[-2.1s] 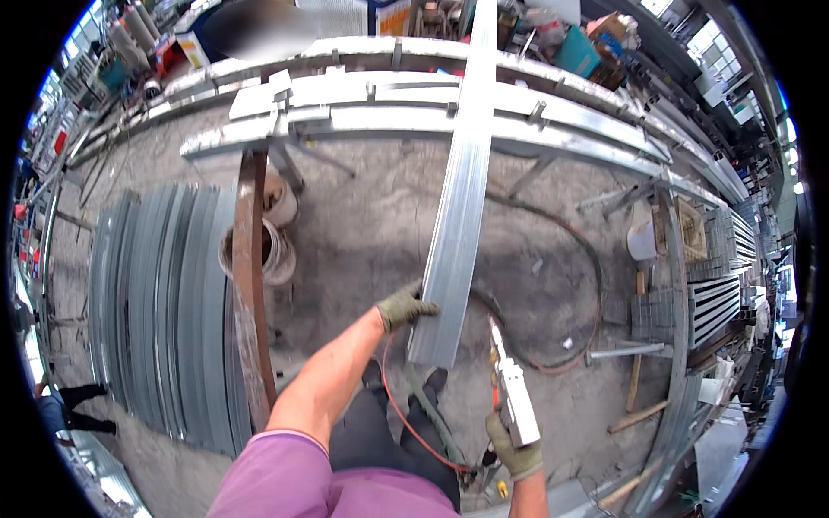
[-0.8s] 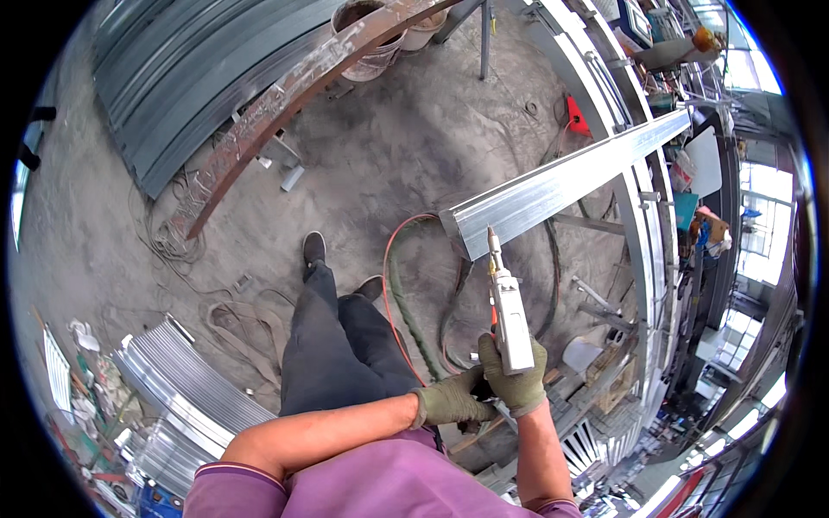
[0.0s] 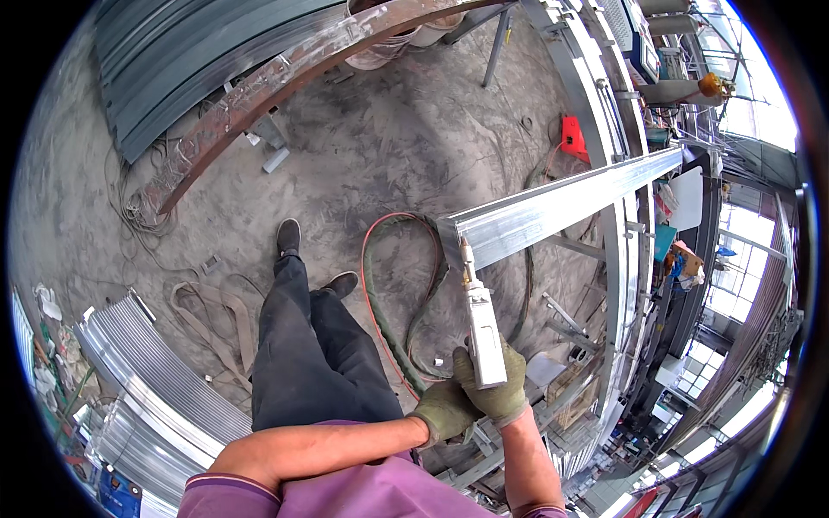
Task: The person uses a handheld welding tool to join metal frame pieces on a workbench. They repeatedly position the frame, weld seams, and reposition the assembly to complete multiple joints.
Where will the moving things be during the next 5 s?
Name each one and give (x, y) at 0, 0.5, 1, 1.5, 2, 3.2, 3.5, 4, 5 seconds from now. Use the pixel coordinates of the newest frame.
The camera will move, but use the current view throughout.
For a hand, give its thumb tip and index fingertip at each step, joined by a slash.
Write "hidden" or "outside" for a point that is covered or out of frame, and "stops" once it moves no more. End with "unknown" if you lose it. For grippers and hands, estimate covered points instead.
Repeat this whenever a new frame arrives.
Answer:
white handheld laser welding gun: (482, 329) (482, 322) (477, 318) (475, 318) (474, 319) (474, 325) (474, 326) (468, 340) (480, 321)
left hand: (484, 406)/(477, 397) (488, 398)/(484, 392) (485, 396)/(486, 388) (482, 397)/(484, 390) (486, 400)/(483, 392) (488, 403)/(484, 391) (485, 405)/(482, 395) (470, 415)/(475, 406) (490, 396)/(488, 385)

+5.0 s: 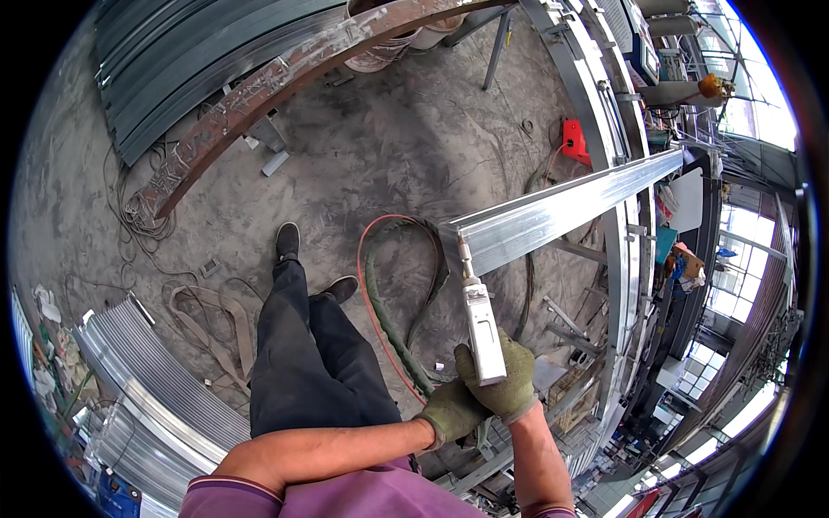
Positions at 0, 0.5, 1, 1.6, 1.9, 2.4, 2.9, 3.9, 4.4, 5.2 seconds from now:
white handheld laser welding gun: (482, 326) (482, 323) (482, 325) (482, 329) (482, 330) (482, 334) (482, 337) (482, 340) stops
left hand: (492, 402)/(490, 391) (495, 402)/(494, 394) (494, 403)/(495, 394) (489, 408)/(492, 399) (493, 406)/(492, 398) (493, 410)/(492, 402) (488, 412)/(489, 406) (493, 414)/(491, 404) (489, 416)/(488, 409) (491, 420)/(488, 415)
right hand: (460, 352)/(474, 348) (463, 351)/(476, 343) (464, 352)/(477, 344) (462, 354)/(477, 352) (461, 356)/(477, 352) (461, 359)/(477, 358) (461, 362)/(476, 360) (461, 365)/(476, 363) stops

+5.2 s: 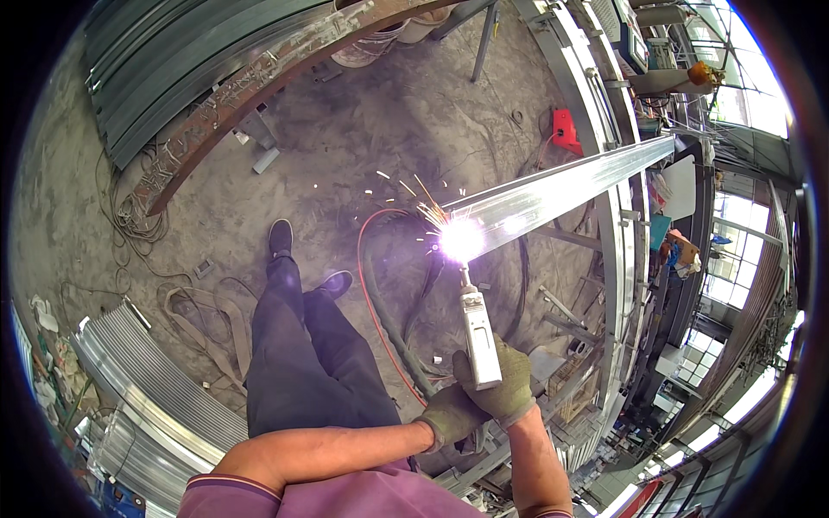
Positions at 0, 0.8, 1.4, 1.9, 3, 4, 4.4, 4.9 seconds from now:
white handheld laser welding gun: (479, 332) (479, 335) (473, 343) (462, 355) (467, 344) (457, 343) stops
left hand: (492, 408)/(488, 403) (492, 408)/(487, 404) (480, 419)/(483, 412) (467, 431)/(463, 423) (467, 420)/(467, 415) stops
right hand: (458, 358)/(474, 352) (458, 361)/(475, 359) (455, 367)/(468, 361) (444, 380)/(459, 372) (450, 368)/(464, 360) (444, 366)/(456, 366) stops

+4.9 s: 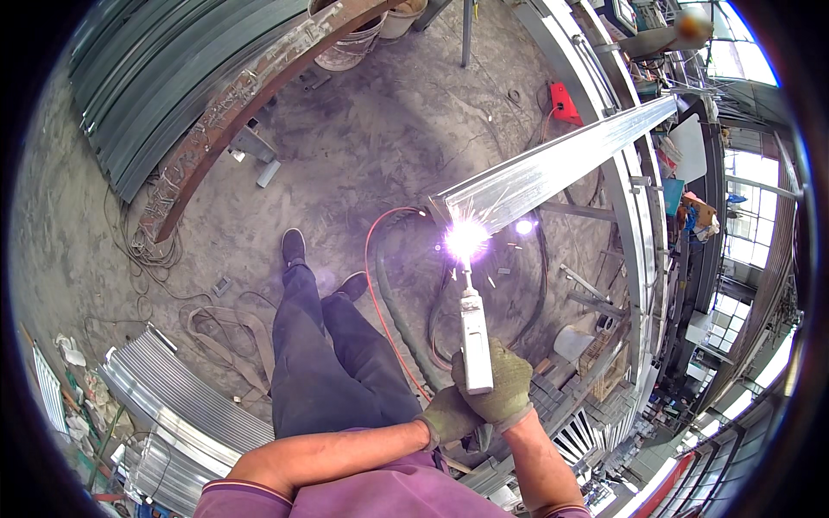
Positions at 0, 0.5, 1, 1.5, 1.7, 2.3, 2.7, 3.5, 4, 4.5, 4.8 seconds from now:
white handheld laser welding gun: (474, 337) (476, 338) (475, 340) (479, 335) (479, 343) (477, 331) (480, 315) (480, 308) (479, 307) (480, 311) (484, 325)
left hand: (487, 410)/(486, 402) (489, 412)/(486, 404) (485, 413)/(485, 407) (480, 415)/(484, 409) (477, 423)/(479, 415) (486, 409)/(481, 401) (493, 394)/(490, 388) (494, 386)/(494, 378) (491, 385)/(492, 378) (492, 387)/(491, 382) (490, 398)/(487, 389)
right hand: (461, 360)/(473, 359) (461, 363)/(473, 359) (462, 364)/(474, 360) (462, 359)/(477, 357) (458, 366)/(473, 362) (457, 358)/(470, 351) (464, 343)/(476, 335) (462, 336)/(475, 329) (465, 335)/(477, 329) (465, 338)/(478, 333) (464, 347)/(475, 341)

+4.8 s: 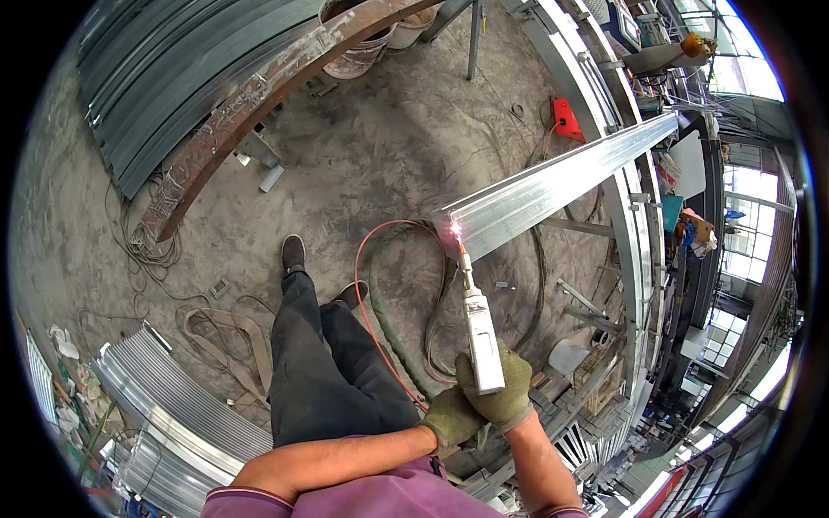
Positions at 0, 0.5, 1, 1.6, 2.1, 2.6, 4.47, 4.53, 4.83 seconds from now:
white handheld laser welding gun: (482, 337) (478, 316) (478, 310) (478, 308) (479, 309) (479, 309) (480, 319) stops
left hand: (486, 408)/(483, 399) (487, 394)/(486, 388) (488, 390)/(487, 383) (490, 388)/(491, 380) (498, 386)/(494, 376) (496, 387)/(492, 378) (498, 392)/(492, 382) (497, 393)/(490, 384) (491, 398)/(486, 392)
right hand: (462, 358)/(473, 353) (461, 342)/(473, 336) (458, 339)/(471, 328) (463, 334)/(474, 325) (465, 335)/(475, 327) (465, 336)/(476, 328) (467, 343)/(475, 335) (467, 344)/(476, 336) (464, 349)/(474, 339)

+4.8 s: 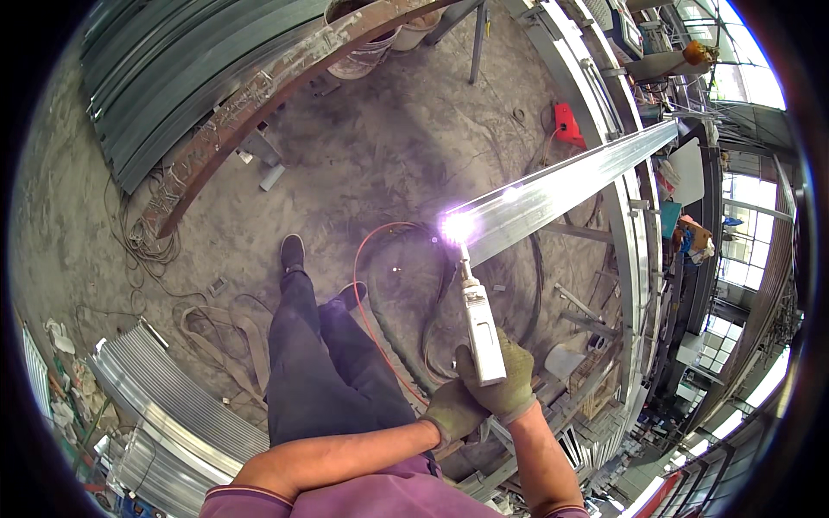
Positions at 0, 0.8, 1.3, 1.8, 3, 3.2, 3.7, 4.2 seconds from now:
white handheld laser welding gun: (481, 326) (481, 322) (482, 323) (482, 325) (468, 351) (465, 356) (467, 362) (484, 385)
left hand: (490, 400)/(485, 395) (491, 398)/(494, 389) (499, 400)/(492, 393) (496, 399)/(494, 389) (465, 425)/(462, 420) (458, 428)/(455, 423) (439, 426)/(442, 420) (404, 378)/(401, 355)
right hand: (465, 351)/(474, 342) (465, 347)/(478, 340) (468, 347)/(479, 342) (469, 349)/(477, 344) (455, 377)/(466, 371) (453, 379)/(464, 370) (453, 384)/(465, 373) (455, 394)/(464, 390)

